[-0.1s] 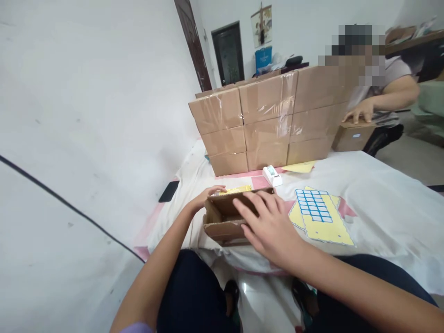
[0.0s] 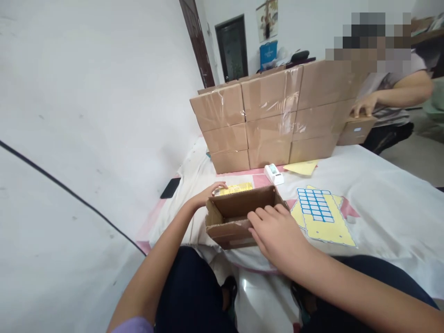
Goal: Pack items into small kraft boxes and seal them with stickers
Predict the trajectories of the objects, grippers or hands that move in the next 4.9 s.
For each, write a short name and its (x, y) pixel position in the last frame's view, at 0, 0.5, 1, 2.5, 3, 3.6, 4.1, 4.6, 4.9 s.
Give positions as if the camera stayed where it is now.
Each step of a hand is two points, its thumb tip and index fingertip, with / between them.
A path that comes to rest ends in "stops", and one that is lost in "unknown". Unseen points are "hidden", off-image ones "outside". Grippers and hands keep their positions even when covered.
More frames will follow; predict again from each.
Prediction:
small kraft box: (243, 217) (247, 215) (252, 205) (249, 196) (245, 183) (241, 184) (247, 189) (245, 196) (246, 197)
yellow snack box: (233, 190) (219, 160) (249, 201) (248, 206) (243, 206) (243, 206) hidden hidden hidden
left hand: (226, 196)/(227, 189) (197, 173)/(186, 151) (228, 212)/(233, 204) (229, 209)/(236, 204) (226, 194)/(223, 207) (217, 196)/(227, 187) (238, 222)/(242, 201) stops
right hand: (256, 226)/(252, 221) (264, 234)/(257, 236) (261, 237)/(255, 240) (260, 232)/(250, 228) (269, 225)/(257, 206) (267, 210)/(264, 185) (279, 188)/(273, 184) (279, 171)/(277, 175) (275, 170)/(276, 172)

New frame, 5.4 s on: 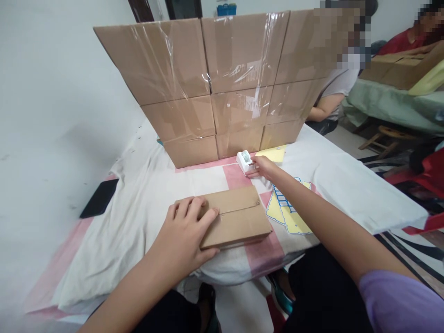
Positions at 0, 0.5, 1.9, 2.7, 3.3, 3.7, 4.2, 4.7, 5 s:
small kraft box: (228, 219) (227, 219) (222, 225) (223, 222) (226, 231) (226, 241) (225, 266) stops
piece of clear tape: hidden hidden hidden hidden (252, 173) (263, 172) (222, 234) (216, 239) (217, 237)
left hand: (212, 243)/(215, 215) (213, 244)/(215, 215) (209, 243)/(216, 216) (210, 241)/(215, 215) (209, 247)/(216, 217) (216, 229)/(218, 220) (209, 236)/(211, 224) (206, 241)/(208, 244) (205, 248)/(210, 261)
right hand: (249, 159)/(249, 160) (252, 157)/(251, 163) (250, 168)/(250, 169) (249, 167)/(250, 170) (252, 159)/(251, 160) (265, 176)/(269, 172) (231, 241)/(228, 243) (229, 244)/(225, 250) (221, 237)/(215, 226)

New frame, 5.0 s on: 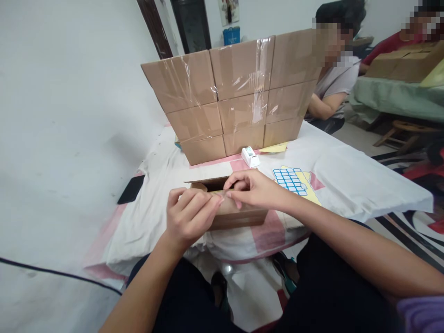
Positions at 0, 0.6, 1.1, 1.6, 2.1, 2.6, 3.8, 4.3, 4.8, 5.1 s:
left hand: (215, 199)/(218, 203) (187, 180)/(188, 188) (202, 184)/(198, 195) (206, 187)/(201, 193) (206, 190)/(204, 177) (206, 194)/(204, 178) (209, 192)/(206, 178) stops
right hand: (226, 196)/(222, 191) (235, 197)/(225, 182) (235, 199)/(226, 181) (235, 199)/(226, 182) (234, 201)/(225, 183) (296, 162)/(295, 164) (307, 187)/(302, 186) (306, 184)/(301, 182) (306, 180)/(302, 178) (304, 174)/(298, 171)

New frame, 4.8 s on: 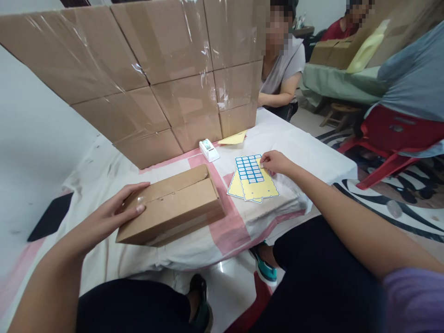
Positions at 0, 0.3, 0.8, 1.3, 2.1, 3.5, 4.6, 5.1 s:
yellow sheet of blue-bordered stickers: (255, 177) (253, 178) (252, 179) (252, 179) (251, 179) (264, 194) (268, 192) (261, 186)
small blue-bordered sticker: hidden hidden hidden hidden hidden (250, 156) (248, 156) (255, 167)
left hand: (146, 203)/(149, 185) (145, 203)/(149, 185) (145, 204)/(149, 185) (145, 203)/(148, 185) (145, 201)/(149, 184) (249, 158)/(247, 151) (251, 158)/(247, 159) (259, 166)/(260, 165)
right hand: (263, 166)/(260, 165) (261, 161)/(257, 159) (260, 161)/(255, 154) (257, 164)/(261, 164) (252, 157)/(247, 157) (254, 161)/(248, 160) (252, 162)/(246, 161) (260, 159)/(252, 155)

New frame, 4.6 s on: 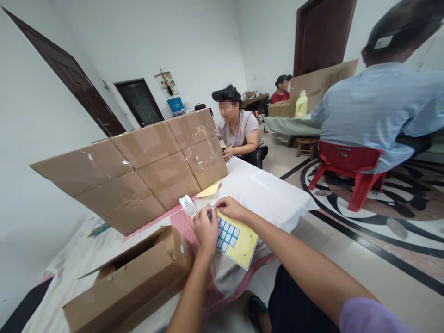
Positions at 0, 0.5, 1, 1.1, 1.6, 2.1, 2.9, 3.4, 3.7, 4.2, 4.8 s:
small kraft box: (132, 282) (132, 282) (132, 282) (132, 282) (132, 282) (133, 281) (136, 280) (139, 281) (138, 283) (144, 280) (143, 279)
yellow sheet of blue-bordered stickers: (234, 240) (233, 232) (224, 223) stops
small blue-bordered sticker: (212, 207) (212, 219) (185, 262) (180, 268) (181, 234) (150, 238) (157, 245) (160, 246) (160, 247) (177, 250) (185, 253)
left hand: (213, 210)/(212, 210) (214, 218)/(217, 217) (180, 271)/(182, 269) (178, 277)/(180, 273) (64, 281)/(74, 275) (84, 277)/(91, 274) (90, 275)/(93, 280) (109, 269)/(107, 263) (113, 269)/(118, 261) stops
right hand: (218, 211)/(212, 212) (227, 207)/(220, 204) (188, 266)/(191, 276) (183, 272)/(186, 279) (184, 235)/(182, 238) (152, 236)/(149, 239) (161, 244)/(151, 246) (164, 246)/(157, 249) (163, 248)/(157, 250) (178, 251)/(181, 253) (186, 257)/(188, 256)

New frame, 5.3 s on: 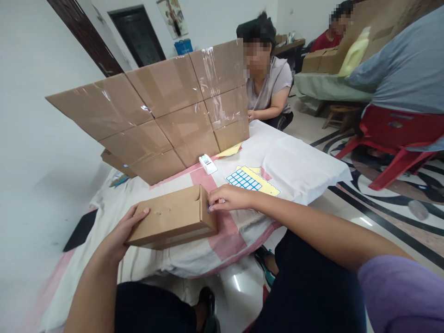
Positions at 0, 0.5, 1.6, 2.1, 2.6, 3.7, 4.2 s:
right hand: (209, 212)/(213, 212) (209, 211)/(214, 211) (210, 212)/(216, 212) (210, 212)/(217, 211) (210, 211)/(214, 212) (208, 213)/(214, 210) (208, 211)/(215, 197)

